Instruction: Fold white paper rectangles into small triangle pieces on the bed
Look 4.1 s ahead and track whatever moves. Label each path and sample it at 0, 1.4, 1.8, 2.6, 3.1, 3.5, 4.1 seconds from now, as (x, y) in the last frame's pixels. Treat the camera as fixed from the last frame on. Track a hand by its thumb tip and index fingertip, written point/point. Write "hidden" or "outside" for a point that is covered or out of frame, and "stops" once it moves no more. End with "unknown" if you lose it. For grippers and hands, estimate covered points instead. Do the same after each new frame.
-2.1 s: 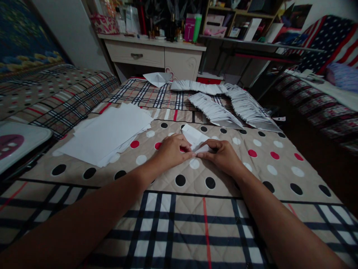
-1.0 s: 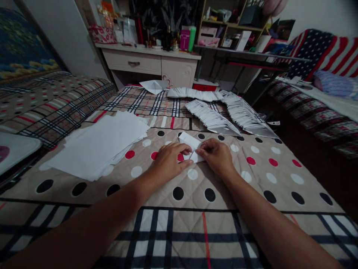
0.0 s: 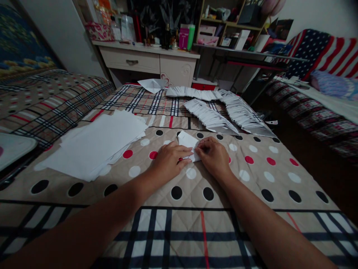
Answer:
folded white paper: (190, 145) (198, 148) (194, 146) (194, 147) (193, 147) (189, 146) (186, 154)
left hand: (190, 160)/(196, 154) (186, 163)/(187, 166) (191, 161)/(193, 158) (185, 139)/(183, 134) (190, 147)/(184, 133) (182, 146)/(177, 133) (177, 149)/(175, 134)
right hand: (199, 148)/(198, 151) (179, 164)/(188, 137) (185, 188)/(193, 154) (185, 189)/(193, 155) (193, 173)/(194, 160) (196, 159)/(197, 160) (193, 158)/(200, 144)

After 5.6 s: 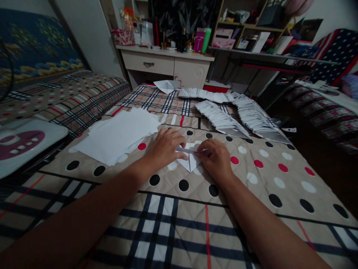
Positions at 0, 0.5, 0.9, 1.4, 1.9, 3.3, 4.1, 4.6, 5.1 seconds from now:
folded white paper: (190, 158) (190, 157) (190, 157) (190, 157) (190, 154) (187, 155) (191, 148) (192, 149) (191, 145)
left hand: (187, 157)/(183, 148) (185, 152)/(183, 154) (184, 155)/(183, 156) (189, 154)/(183, 151) (185, 154)/(175, 144) (179, 151)/(178, 150) (173, 143)/(180, 148) (177, 155)/(184, 154) (181, 145)/(180, 147)
right hand: (199, 151)/(198, 152) (205, 157)/(198, 155) (205, 157)/(197, 157) (196, 151)/(200, 154) (197, 154)/(204, 144) (198, 151)/(202, 155) (210, 150)/(206, 155) (209, 157)/(206, 158) (204, 146)/(205, 152)

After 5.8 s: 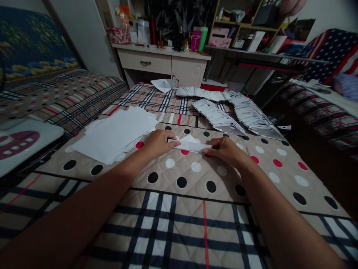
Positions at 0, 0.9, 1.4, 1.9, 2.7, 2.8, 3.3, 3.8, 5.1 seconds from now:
folded white paper: (189, 143) (189, 145) (189, 145) (188, 145) (188, 145) (188, 144) (187, 129) (184, 131) (181, 126)
left hand: (179, 142)/(176, 142) (179, 142)/(174, 142) (179, 143)/(174, 141) (177, 144)/(171, 139) (173, 141)/(170, 140) (174, 139)/(170, 139) (195, 141)/(190, 143) (180, 132)/(174, 143) (180, 130)/(179, 141)
right hand: (202, 151)/(206, 154) (204, 151)/(208, 154) (204, 151)/(211, 155) (204, 152)/(208, 151) (201, 150)/(204, 151) (200, 148)/(205, 150) (199, 138)/(208, 144) (196, 140)/(207, 145) (216, 132)/(217, 147)

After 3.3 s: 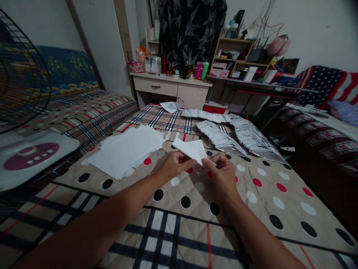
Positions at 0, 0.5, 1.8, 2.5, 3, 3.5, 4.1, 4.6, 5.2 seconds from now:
folded white paper: (192, 149) (190, 152) (187, 147) (200, 155) (190, 151) (190, 148) (182, 151) (182, 164) (201, 167)
left hand: (199, 162)/(194, 163) (186, 152)/(180, 162) (185, 151)/(184, 160) (186, 151)/(186, 165) (171, 143)/(177, 159) (191, 157)/(185, 138) (184, 154)/(185, 141) (187, 165)/(190, 156) (195, 171)/(201, 159)
right hand: (203, 159)/(211, 164) (200, 161)/(210, 166) (218, 155)/(219, 168) (205, 157)/(204, 168) (204, 159)/(204, 172) (206, 158)/(203, 172) (193, 164)/(193, 181) (181, 173)/(188, 164) (202, 164)/(203, 159)

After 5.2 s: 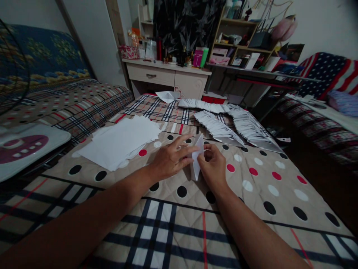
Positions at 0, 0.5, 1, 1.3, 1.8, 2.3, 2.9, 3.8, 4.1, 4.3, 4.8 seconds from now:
folded white paper: (197, 157) (191, 158) (188, 150) (189, 153) (192, 157) (191, 157) (192, 162) (195, 153) (193, 156) (190, 156) (187, 155)
left hand: (192, 161)/(198, 149) (182, 164)/(187, 162) (188, 154)/(183, 156) (189, 157)/(187, 152) (190, 155)/(189, 146) (188, 152)/(187, 152) (193, 158)/(193, 158) (196, 164)/(194, 165) (191, 153)/(190, 154) (189, 150)/(189, 151) (190, 151)/(189, 151)
right hand: (199, 154)/(200, 149) (196, 157)/(197, 150) (198, 153)/(197, 146) (193, 154)/(192, 155) (195, 151)/(194, 159) (193, 153)/(194, 160) (199, 151)/(201, 165) (202, 148)/(199, 146) (199, 154)/(199, 153) (197, 153)/(197, 154) (195, 151)/(196, 155)

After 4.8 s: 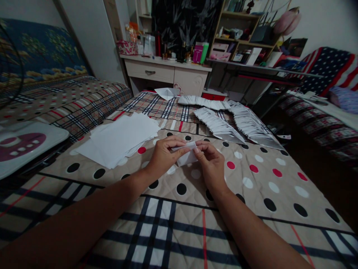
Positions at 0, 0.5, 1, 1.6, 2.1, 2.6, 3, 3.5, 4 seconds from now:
folded white paper: (186, 152) (185, 155) (187, 158) (192, 155) (191, 158) (185, 154) (185, 151) (173, 153) (184, 154)
left hand: (190, 148)/(189, 148) (190, 148)/(188, 150) (190, 148)/(187, 149) (188, 149)/(185, 148) (188, 149)/(182, 143) (187, 146)/(184, 149) (185, 143)/(183, 145) (187, 145)/(183, 152) (191, 153)/(194, 156)
right hand: (195, 149)/(196, 152) (195, 150)/(196, 155) (193, 150)/(197, 153) (198, 148)/(203, 149) (197, 149)/(202, 151) (191, 150)/(195, 152) (192, 151)/(199, 165) (194, 150)/(189, 142) (193, 152)/(191, 154)

